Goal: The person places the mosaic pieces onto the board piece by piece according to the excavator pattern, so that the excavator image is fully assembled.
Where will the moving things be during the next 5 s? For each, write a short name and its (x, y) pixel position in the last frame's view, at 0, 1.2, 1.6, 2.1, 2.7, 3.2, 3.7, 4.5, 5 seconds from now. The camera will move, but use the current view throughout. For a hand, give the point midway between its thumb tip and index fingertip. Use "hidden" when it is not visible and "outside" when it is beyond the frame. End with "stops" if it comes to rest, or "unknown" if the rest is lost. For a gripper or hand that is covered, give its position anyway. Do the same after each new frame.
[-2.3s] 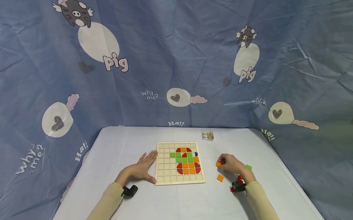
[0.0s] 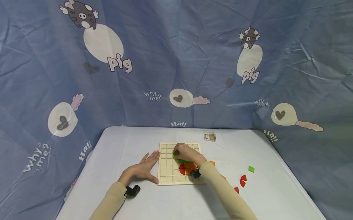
orange square tile: (213, 163) (213, 163) (213, 163) (213, 163) (213, 163) (212, 164) (195, 155) (175, 154) (175, 155)
green square tile: (175, 155) (174, 156) (175, 155) (197, 154) (217, 161) hidden hidden (217, 160) (217, 160)
right hand: (170, 157) (170, 157) (170, 156) (194, 151) (212, 158) (208, 165) (191, 156) (171, 154) (171, 156)

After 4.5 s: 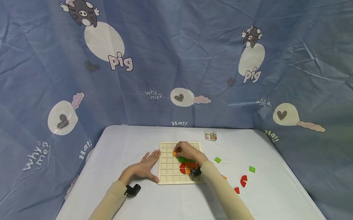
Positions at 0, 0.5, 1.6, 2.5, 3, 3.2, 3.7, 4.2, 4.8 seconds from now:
green square tile: (218, 159) (218, 159) (218, 159) (194, 155) (173, 156) (170, 155) stops
right hand: (171, 154) (171, 155) (215, 161) (191, 156) (168, 157) stops

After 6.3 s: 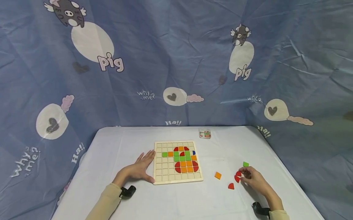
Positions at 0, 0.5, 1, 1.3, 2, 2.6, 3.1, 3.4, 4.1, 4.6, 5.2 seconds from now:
red quarter-circle tile: (239, 174) (238, 174) (236, 172) (223, 164) (167, 154) (159, 155) stops
right hand: (236, 174) (234, 174) (233, 173) (219, 165) (164, 155) (155, 155) (155, 156) (155, 156) (159, 155) (201, 159) (242, 163)

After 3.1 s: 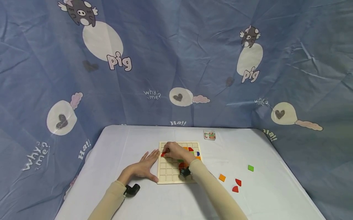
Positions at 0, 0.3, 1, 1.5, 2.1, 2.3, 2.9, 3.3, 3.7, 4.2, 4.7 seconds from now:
green square tile: (251, 168) (251, 168) (251, 168) (251, 168) (252, 168) (252, 166) (226, 160) (189, 157) (167, 160) (163, 160) (163, 159)
right hand: (160, 155) (160, 155) (164, 155) (205, 160) (247, 166) (247, 167) (221, 160) (185, 158) (164, 160) (159, 159) (160, 159)

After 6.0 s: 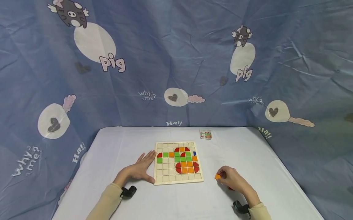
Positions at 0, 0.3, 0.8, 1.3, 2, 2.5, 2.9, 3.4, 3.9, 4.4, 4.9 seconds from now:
orange square tile: (218, 177) (210, 171) (172, 166) (158, 166) stops
red quarter-circle tile: (235, 180) (235, 180) (235, 180) (235, 180) (235, 180) (235, 180) (234, 179) (234, 179) (221, 171) (172, 170) (160, 172)
right hand: (214, 177) (205, 172) (169, 167) (155, 166) (156, 166) (191, 171) (225, 174) (230, 180) (216, 172) (169, 172) (156, 173)

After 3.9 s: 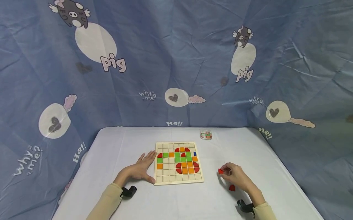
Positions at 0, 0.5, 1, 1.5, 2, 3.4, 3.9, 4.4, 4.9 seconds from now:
red quarter-circle tile: (221, 172) (173, 170) (160, 172) stops
red quarter-circle tile: (232, 188) (232, 188) (232, 188) (232, 188) (232, 188) (227, 179) (225, 179) stops
right hand: (216, 173) (169, 172) (156, 173) (156, 173) (170, 173) (223, 181) (222, 175) (221, 178) (218, 179)

